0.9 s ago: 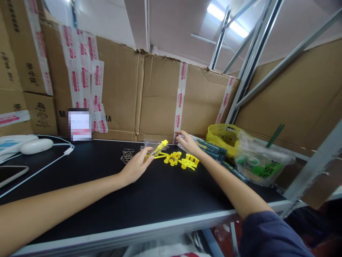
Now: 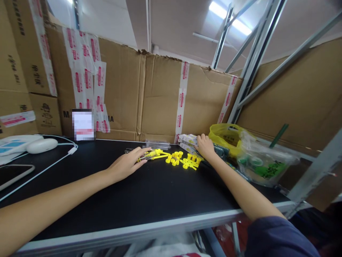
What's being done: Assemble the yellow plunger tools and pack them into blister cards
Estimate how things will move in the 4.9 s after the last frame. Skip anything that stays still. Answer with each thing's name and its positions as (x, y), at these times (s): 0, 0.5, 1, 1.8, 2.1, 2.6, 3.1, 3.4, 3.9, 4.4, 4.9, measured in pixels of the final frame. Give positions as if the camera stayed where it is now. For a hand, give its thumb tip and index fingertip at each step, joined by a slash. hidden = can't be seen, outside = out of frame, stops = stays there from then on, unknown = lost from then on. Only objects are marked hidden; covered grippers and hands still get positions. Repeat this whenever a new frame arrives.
clear and yellow plunger tool: (144, 156) (138, 152) (137, 153) (138, 155) (137, 154) (140, 166) (138, 160) (137, 159) (135, 163) (136, 168) (144, 169)
long white and green box: (198, 143) (175, 149) (172, 156) (172, 161) (170, 163) (173, 164) (177, 159) (178, 158) (176, 161) (174, 164) (174, 167)
left hand: (146, 159)/(151, 149) (147, 154)/(146, 148) (147, 155)/(147, 151) (149, 159)/(150, 151) (149, 159)/(150, 155) (149, 170)/(152, 162) (148, 163)/(150, 152) (144, 160)/(148, 151) (138, 164)/(145, 150) (140, 169)/(153, 147) (141, 173)/(163, 156)
right hand: (195, 146)/(198, 140) (175, 154)/(173, 149) (171, 160)/(170, 155) (164, 166)/(164, 152) (161, 171)/(163, 152) (161, 171)/(163, 162) (165, 163)/(167, 155) (167, 161)/(166, 153) (166, 164)/(164, 157) (164, 169)/(160, 161) (163, 173)/(160, 165)

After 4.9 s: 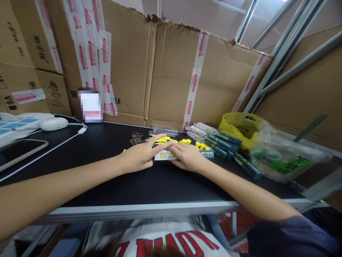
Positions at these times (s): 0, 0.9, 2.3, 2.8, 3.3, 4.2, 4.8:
clear and yellow plunger tool: (152, 153) (161, 139) hidden hidden hidden hidden hidden
long white and green box: (183, 154) (189, 147) (185, 151) stops
left hand: (149, 157)/(172, 142) (150, 137)/(148, 136) (158, 151)/(157, 148) (157, 148)/(157, 146) (156, 149)/(157, 145) (157, 150)/(157, 147) (157, 148)/(157, 145)
right hand: (171, 159)/(168, 151) (177, 149)/(176, 142) (171, 156)/(171, 146) stops

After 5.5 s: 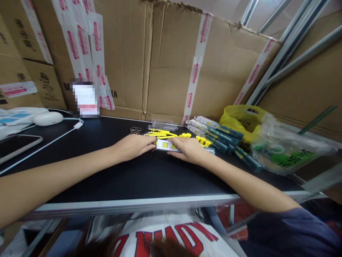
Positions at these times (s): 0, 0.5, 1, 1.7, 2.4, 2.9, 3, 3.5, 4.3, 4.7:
long white and green box: (184, 148) (185, 146) (183, 148) (185, 145) (185, 146) (184, 145) (183, 146) (182, 145) (177, 143) (161, 134)
left hand: (154, 146)/(151, 148) (157, 143)/(154, 144) (155, 144)/(154, 147) (156, 142)/(155, 144) (152, 147)/(158, 132) (155, 145)/(156, 143) (156, 145)/(157, 144) (158, 139)/(156, 140) (158, 137)/(161, 132) (139, 124)/(145, 118)
right hand: (169, 153)/(169, 143) (169, 151)/(169, 139) (168, 154)/(167, 142) (170, 149)/(170, 138) (170, 150)/(169, 139) (170, 152)/(169, 140) (170, 152)/(169, 141) (171, 150)/(170, 139) (169, 150)/(169, 136) (176, 149)/(175, 138)

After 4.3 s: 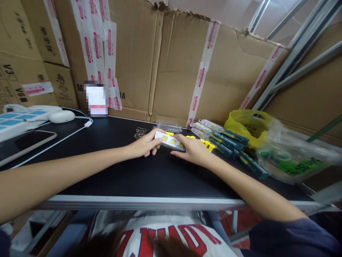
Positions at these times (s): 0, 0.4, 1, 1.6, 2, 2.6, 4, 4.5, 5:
long white and green box: (182, 145) (166, 135) (163, 136) (169, 131) (177, 115) (170, 115) (167, 123) stops
yellow plunger rod with metal tip: hidden hidden hidden hidden (168, 139) (168, 139) (171, 143) (171, 144) (164, 148)
left hand: (163, 139)/(165, 134) (145, 125)/(150, 120) (142, 125)/(147, 119) (144, 119)/(149, 121) (169, 126)/(166, 122) (172, 126)/(166, 121) (162, 140)/(166, 141) (170, 147)/(170, 142) (164, 151)/(167, 148)
right hand: (173, 152)/(173, 138) (180, 151)/(179, 140) (176, 149)/(178, 142) (182, 142)/(183, 136) (189, 124)/(190, 120) (182, 122)/(181, 117) (172, 142)/(171, 143) (171, 146)/(171, 144) (177, 147)/(176, 147)

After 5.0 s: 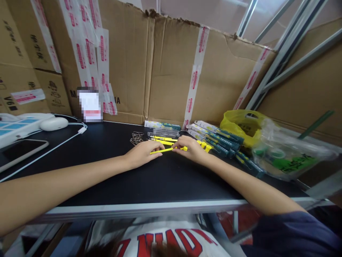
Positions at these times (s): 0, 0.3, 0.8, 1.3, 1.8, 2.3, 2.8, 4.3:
small yellow plastic ring: hidden hidden (176, 146) (177, 146) (177, 148) (175, 145) (172, 148) (163, 154)
right hand: (174, 150)/(173, 149) (183, 144)/(182, 142) (175, 148)/(174, 145) (177, 149)/(176, 146) (176, 149)/(177, 147) (174, 148)/(174, 147) (170, 149)/(175, 149) (166, 157)/(168, 159)

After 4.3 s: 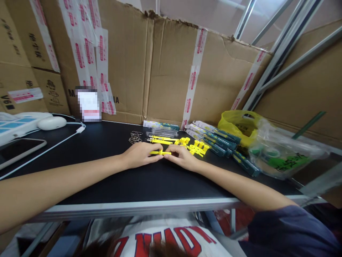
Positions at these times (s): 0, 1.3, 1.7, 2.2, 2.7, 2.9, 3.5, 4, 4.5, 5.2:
yellow plunger rod with metal tip: (159, 153) (157, 153) (153, 155) (153, 154) (153, 155) (153, 154) (160, 152) (160, 151) (159, 149) (155, 146)
small yellow plastic ring: (161, 153) hidden (148, 155) (149, 154) (149, 154) (149, 154) hidden hidden hidden hidden
thin rubber band: hidden hidden hidden (137, 138) (138, 139) (142, 133) (161, 152) (162, 153) (165, 150) (163, 145)
left hand: (161, 156)/(159, 154) (157, 155)/(156, 156) (150, 138)/(149, 141) (133, 137)/(134, 139) (132, 140)/(133, 143) (141, 135)/(141, 135) (162, 152)/(160, 152) (163, 150)/(159, 150) (162, 150)/(163, 152) (160, 147)/(161, 149)
right hand: (164, 156)/(166, 159) (164, 156)/(168, 158) (165, 155)/(167, 157) (166, 155)/(167, 157) (166, 155)/(167, 157) (166, 154)/(167, 157) (164, 154)/(165, 155) (163, 155)/(167, 159) (167, 149)/(171, 155) (164, 142)/(166, 147)

